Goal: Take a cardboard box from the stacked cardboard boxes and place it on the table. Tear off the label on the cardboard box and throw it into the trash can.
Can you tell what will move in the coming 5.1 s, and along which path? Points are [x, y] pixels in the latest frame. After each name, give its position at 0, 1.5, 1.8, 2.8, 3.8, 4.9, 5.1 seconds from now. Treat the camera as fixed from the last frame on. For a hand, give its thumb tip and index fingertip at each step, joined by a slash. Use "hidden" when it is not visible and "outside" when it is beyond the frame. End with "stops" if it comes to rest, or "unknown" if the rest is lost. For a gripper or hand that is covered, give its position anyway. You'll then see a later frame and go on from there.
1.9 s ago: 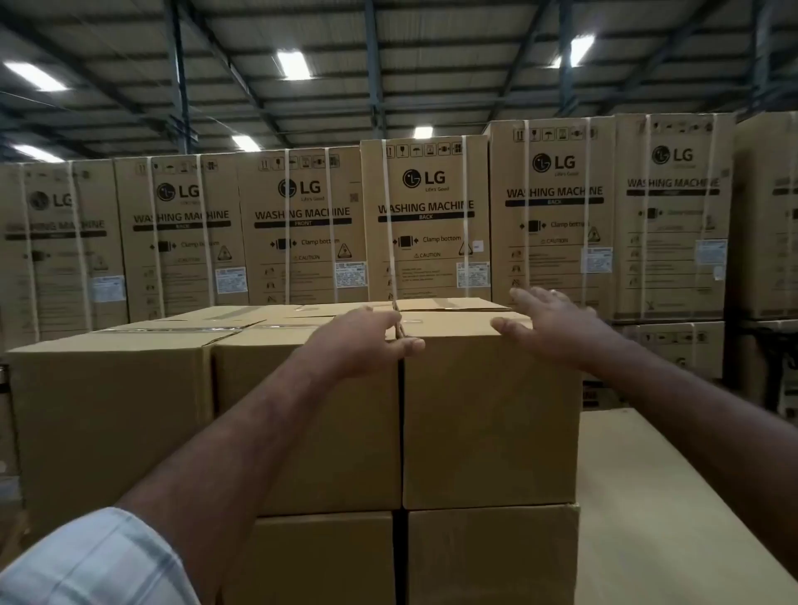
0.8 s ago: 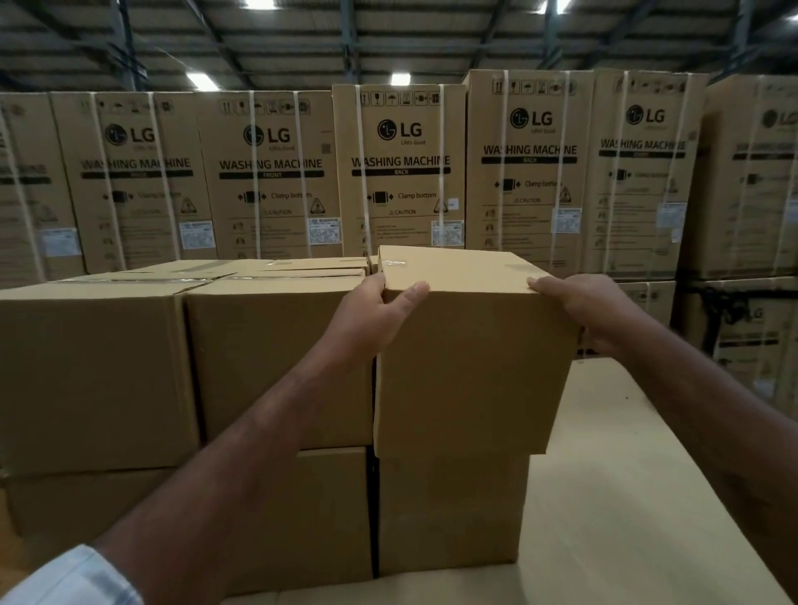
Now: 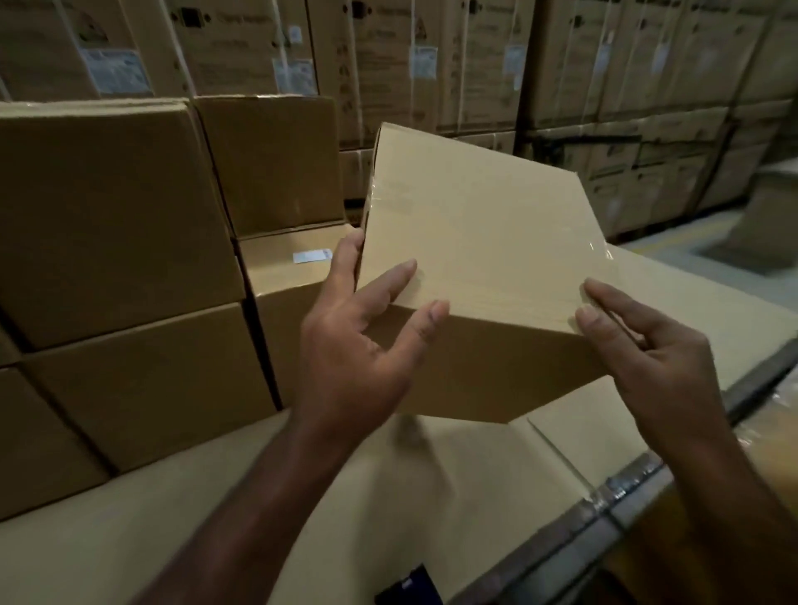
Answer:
plain brown cardboard box: [484, 277] [520, 352] [520, 359] [495, 401] [509, 395] stops
white barcode label with clear tape: hidden [505, 256] [504, 299] [489, 329] [490, 332] [496, 326] [501, 325]
left hand: [437, 303]/[410, 264] [460, 387]/[428, 331] [411, 386]/[431, 370] [435, 303]/[431, 299] [457, 298]/[446, 302] [472, 294]/[459, 305] [513, 293]/[477, 306]
right hand: [593, 313]/[590, 279] [599, 336]/[602, 313] [644, 373]/[619, 354] [475, 284]/[449, 287] [451, 293]/[450, 300] [461, 285]/[460, 285] [467, 286]/[463, 283]

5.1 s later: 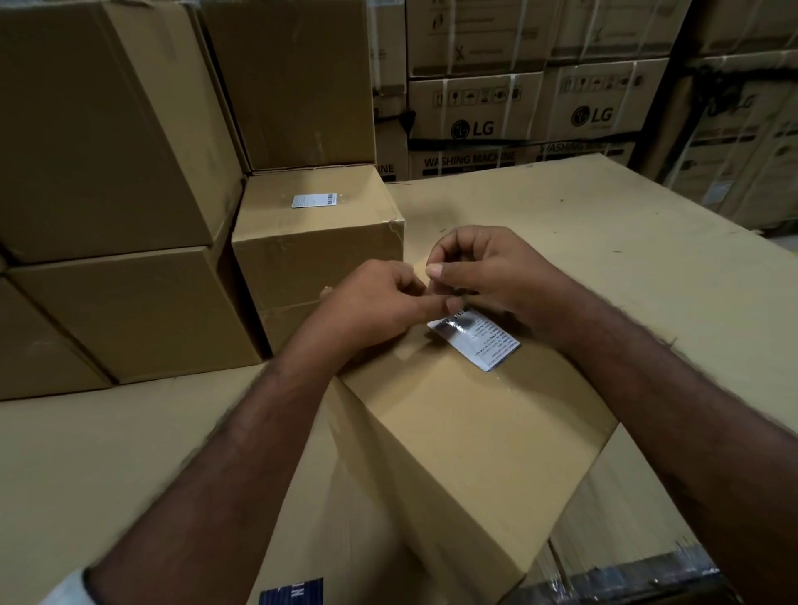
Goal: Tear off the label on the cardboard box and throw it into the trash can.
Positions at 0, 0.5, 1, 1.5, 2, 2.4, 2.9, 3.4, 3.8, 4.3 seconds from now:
plain brown cardboard box: [468, 424] [461, 425] [467, 423] [460, 425] [457, 425] [454, 423] [467, 411] [458, 403] stops
white barcode label with clear tape: [475, 338] [472, 337] [467, 334] [463, 328] [447, 304] [370, 199] [404, 183] [406, 200] [409, 203] [400, 210]
left hand: [476, 304]/[443, 308] [467, 305]/[441, 317] [428, 309]/[434, 312] [419, 313]/[431, 304] [405, 295]/[407, 283] [348, 233]/[342, 215] [386, 214]/[370, 204] [391, 225]/[373, 214] [390, 228]/[374, 220] [384, 232]/[371, 222]
right hand: [435, 277]/[432, 272] [431, 258]/[429, 252] [454, 284]/[457, 288] [467, 312]/[459, 284] [460, 294]/[455, 280] [475, 255]/[459, 278] [422, 330]/[448, 319] [420, 320]/[454, 310] [384, 284]/[412, 276] [463, 355]/[442, 322]

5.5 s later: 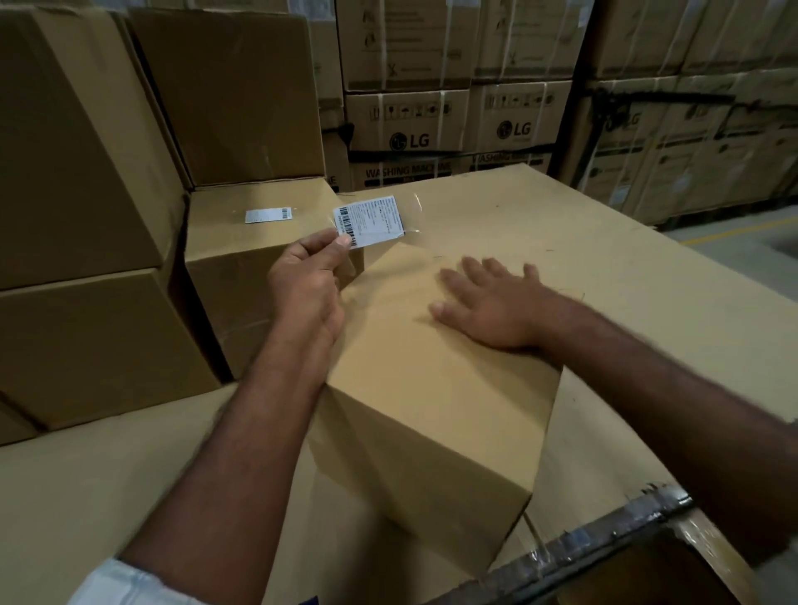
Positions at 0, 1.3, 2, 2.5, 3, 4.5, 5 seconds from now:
plain brown cardboard box: [436, 405] [589, 309] [773, 319] outside outside stops
white barcode label with clear tape: [369, 222] [523, 192] [719, 341] outside outside hidden hidden
left hand: [353, 247]/[339, 238] [488, 205]/[483, 188] [692, 313]/[702, 315] [797, 297]/[792, 298] outside outside outside
right hand: [427, 310]/[441, 270] [675, 318]/[753, 265] [750, 402]/outside outside outside outside outside

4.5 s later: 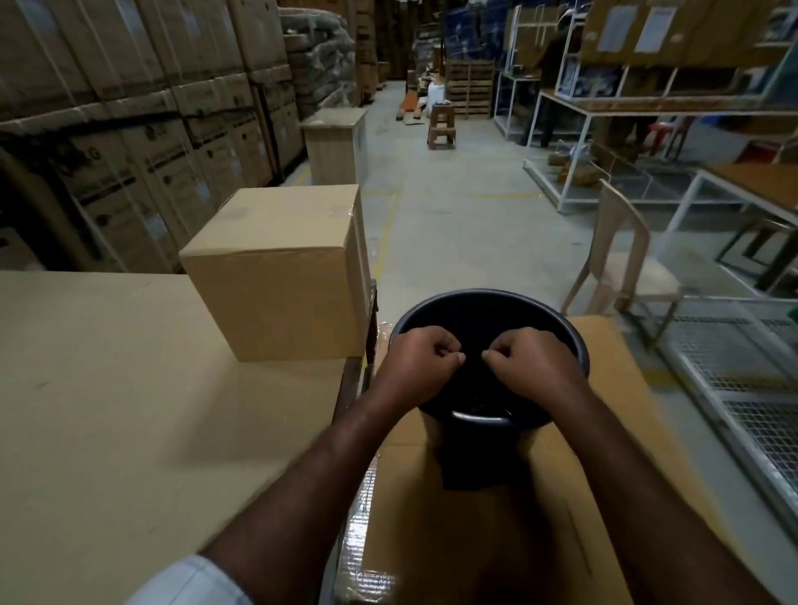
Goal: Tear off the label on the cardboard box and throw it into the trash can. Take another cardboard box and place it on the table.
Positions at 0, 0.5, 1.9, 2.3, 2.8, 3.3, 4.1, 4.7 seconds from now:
left hand: [461, 354]/[460, 350] [320, 351]/[317, 339] unknown
right hand: [488, 351]/[489, 364] [361, 325]/[366, 342] unknown

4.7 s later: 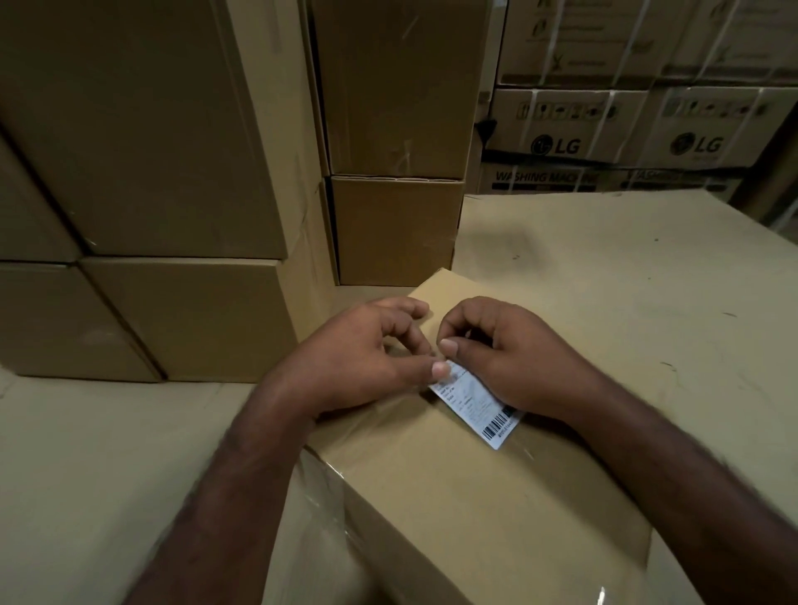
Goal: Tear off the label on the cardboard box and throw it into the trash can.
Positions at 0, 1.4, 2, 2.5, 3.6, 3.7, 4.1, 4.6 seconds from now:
white barcode label with clear tape: [476, 404] [476, 392] [415, 205] [479, 234] [477, 248] [476, 249] [477, 253] [479, 255]
left hand: [447, 372]/[434, 367] [448, 371]/[431, 381] [383, 227]/[395, 240] [443, 235]/[444, 250] [440, 244]/[441, 259] [440, 245]/[438, 262] [444, 246]/[443, 267] [446, 248]/[442, 264]
right hand: [441, 341]/[440, 348] [524, 393]/[520, 369] [543, 413]/[530, 372] [425, 386]/[465, 359] [417, 411]/[399, 347] [390, 446]/[397, 356] [424, 443]/[428, 349] [427, 425]/[425, 346]

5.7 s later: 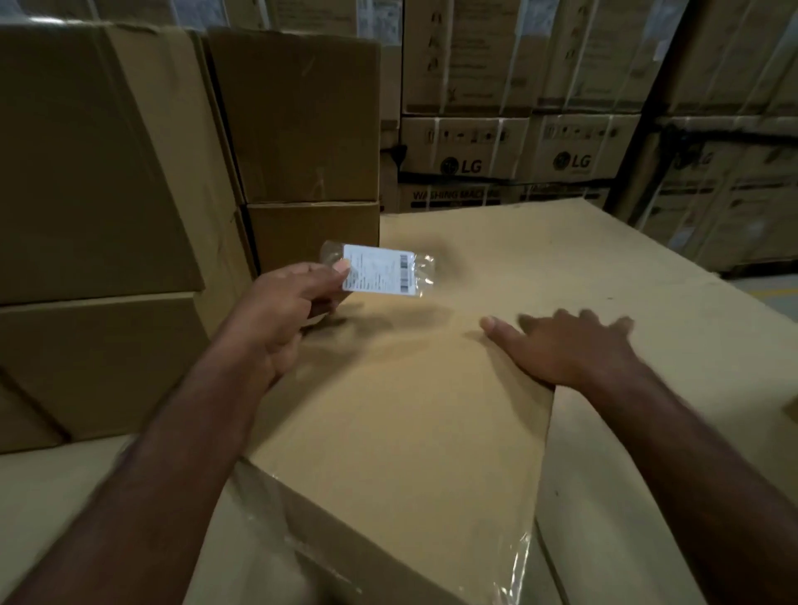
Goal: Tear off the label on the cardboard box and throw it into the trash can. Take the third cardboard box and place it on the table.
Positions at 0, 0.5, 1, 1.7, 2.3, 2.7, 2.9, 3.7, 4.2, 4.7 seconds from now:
plain brown cardboard box: [399, 449] [503, 420] outside outside outside outside outside outside outside hidden
white barcode label with clear tape: [379, 269] [501, 281] outside outside outside outside outside hidden hidden hidden
left hand: [350, 266]/[344, 281] [472, 270]/[459, 292] outside outside outside outside outside outside outside [437, 270]/[440, 278]
right hand: [482, 314]/[511, 311] [630, 418]/[623, 399] outside outside outside outside outside outside outside [500, 249]/[499, 277]

